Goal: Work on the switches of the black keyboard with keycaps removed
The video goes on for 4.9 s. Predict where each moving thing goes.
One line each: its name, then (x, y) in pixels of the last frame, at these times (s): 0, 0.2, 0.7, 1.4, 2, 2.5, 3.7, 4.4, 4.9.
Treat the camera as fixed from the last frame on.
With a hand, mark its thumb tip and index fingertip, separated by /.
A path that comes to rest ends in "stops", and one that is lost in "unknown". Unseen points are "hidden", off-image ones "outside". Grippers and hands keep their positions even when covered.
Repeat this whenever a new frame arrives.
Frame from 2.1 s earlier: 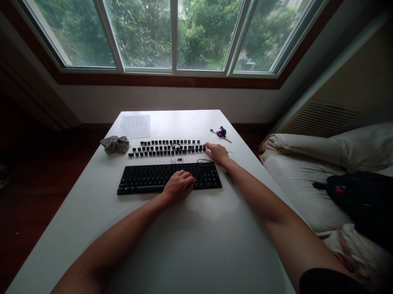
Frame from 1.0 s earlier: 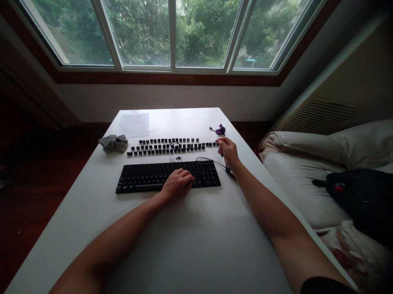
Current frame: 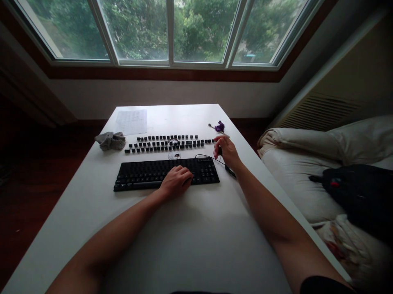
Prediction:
wire keycap puller with black handle: (219, 150) (214, 152) (215, 151) (215, 151) (212, 153) (209, 160) (221, 156) hidden hidden
right hand: (221, 139)/(216, 142) (215, 141)/(212, 146) (220, 139)/(213, 147) (221, 138)/(214, 145) (215, 141)/(210, 147) (206, 150)/(208, 159) (225, 143)/(228, 155) (209, 155)/(212, 166) (205, 157)/(210, 170)

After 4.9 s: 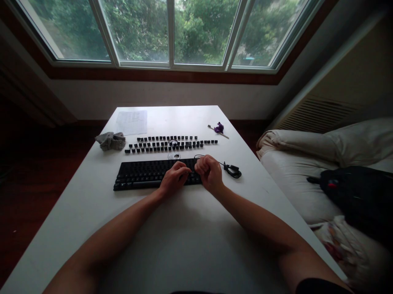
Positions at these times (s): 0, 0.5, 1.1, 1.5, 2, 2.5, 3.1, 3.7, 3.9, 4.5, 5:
wire keycap puller with black handle: hidden (199, 158) (193, 166) (191, 167) (186, 166) (186, 167) (187, 167) (187, 166) (188, 166) (211, 142) hidden
left hand: (187, 174)/(191, 172) (184, 173)/(186, 171) (185, 180)/(189, 175) (184, 175)/(187, 173) (182, 167)/(183, 165) (183, 168)/(185, 167) (183, 168)/(186, 166) (183, 168)/(187, 167) (183, 168)/(187, 167) (193, 180)/(192, 173) (192, 180)/(192, 173)
right hand: (205, 157)/(209, 169) (199, 155)/(205, 161) (194, 164)/(196, 167) (193, 166)/(194, 168) (188, 173)/(187, 167) (188, 173)/(187, 168) (188, 172)/(189, 171) (188, 171)/(187, 167) (190, 170)/(190, 166) (211, 146)/(212, 144) (207, 147)/(207, 144)

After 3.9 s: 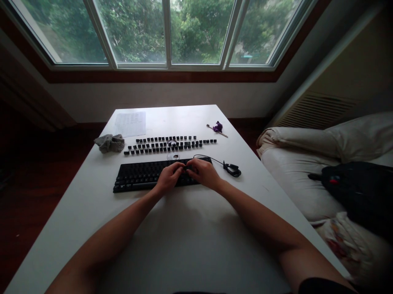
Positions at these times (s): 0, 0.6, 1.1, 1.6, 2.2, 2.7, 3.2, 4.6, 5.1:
wire keycap puller with black handle: (187, 167) (210, 142) hidden hidden (216, 150) (214, 149) (216, 148) (214, 155) (217, 158)
left hand: (182, 169)/(186, 167) (192, 180)/(191, 173) (191, 180)/(191, 173) (190, 180)/(190, 173) (190, 180)/(190, 173) (190, 180)/(190, 173) (190, 180)/(190, 173) (190, 180)/(190, 173) (190, 184)/(191, 174)
right hand: (189, 170)/(188, 166) (209, 146)/(210, 143) (206, 147)/(206, 143) (205, 146)/(205, 143) (214, 141)/(212, 140) (211, 141)/(210, 139) (213, 141)/(213, 139) (212, 149)/(210, 148) (212, 157)/(211, 163)

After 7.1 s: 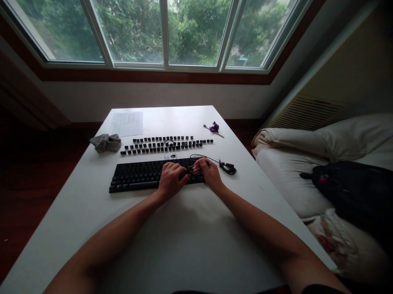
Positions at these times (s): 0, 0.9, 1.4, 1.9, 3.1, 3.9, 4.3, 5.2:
wire keycap puller with black handle: (198, 167) (198, 165) (214, 139) (209, 140) (232, 157) (213, 147) (212, 148) (207, 139)
long black keycap: hidden hidden hidden hidden (231, 161) (208, 152) stops
left hand: (189, 175)/(186, 174) (188, 173)/(187, 173) (188, 182)/(191, 175) (186, 184)/(189, 176) (188, 186)/(188, 175) (188, 185)/(187, 174) (188, 184)/(187, 174) (170, 184)/(175, 170)
right hand: (202, 159)/(197, 165) (191, 170)/(192, 169) (208, 146)/(210, 148) (207, 146)/(209, 148) (230, 165)/(230, 163) (209, 151)/(211, 154) (209, 150)/(212, 152) (206, 139)/(201, 143)

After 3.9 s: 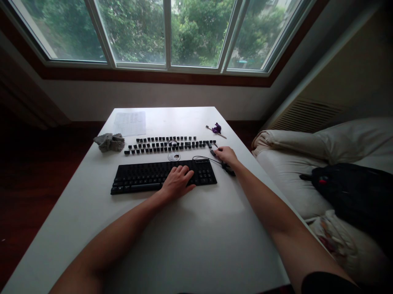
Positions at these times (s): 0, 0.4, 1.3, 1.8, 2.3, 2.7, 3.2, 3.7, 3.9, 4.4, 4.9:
wire keycap puller with black handle: (217, 148) (216, 148) (213, 140) (188, 143) (172, 144) (158, 147) (130, 159) (124, 158) (121, 161) (123, 165) (126, 166)
left hand: (194, 185)/(193, 175) (195, 184)/(194, 174) (177, 184)/(182, 170) (131, 172)/(129, 165) (134, 168)/(135, 164) (126, 169)/(131, 164) (125, 171)/(129, 167) stops
right hand: (214, 152)/(216, 154) (214, 150)/(216, 153) (213, 139)/(207, 143) (183, 147)/(182, 146) (168, 147)/(168, 145) (153, 151)/(155, 147) (131, 163)/(129, 163) (125, 162)/(127, 164) (122, 165)/(123, 167) (124, 168)/(123, 168) (125, 168)/(125, 169)

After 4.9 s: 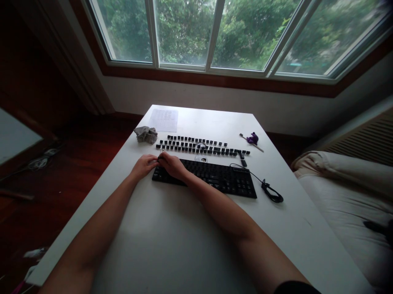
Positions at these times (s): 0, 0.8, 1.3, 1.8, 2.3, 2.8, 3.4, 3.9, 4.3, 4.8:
wire keycap puller with black handle: (160, 158) (167, 154) (171, 155) (173, 155) (172, 155) (172, 155) (168, 155) (162, 157) stops
small black keycap: hidden (162, 158) (163, 159) (156, 157) (157, 150) (157, 151) (159, 147) stops
left hand: (158, 164)/(160, 161) (155, 165)/(162, 159) (158, 168)/(162, 165) (156, 159)/(158, 155) (157, 152)/(159, 149) (157, 152)/(158, 149) (161, 156)/(162, 154) (161, 160)/(162, 157) stops
right hand: (160, 161)/(159, 161) (168, 153)/(168, 154) (173, 151)/(174, 151) (172, 152)/(173, 153) (172, 153)/(172, 154) (172, 154)/(172, 155) (168, 155)/(168, 157) (161, 162)/(160, 160) (166, 166)/(162, 162) (163, 162)/(161, 162)

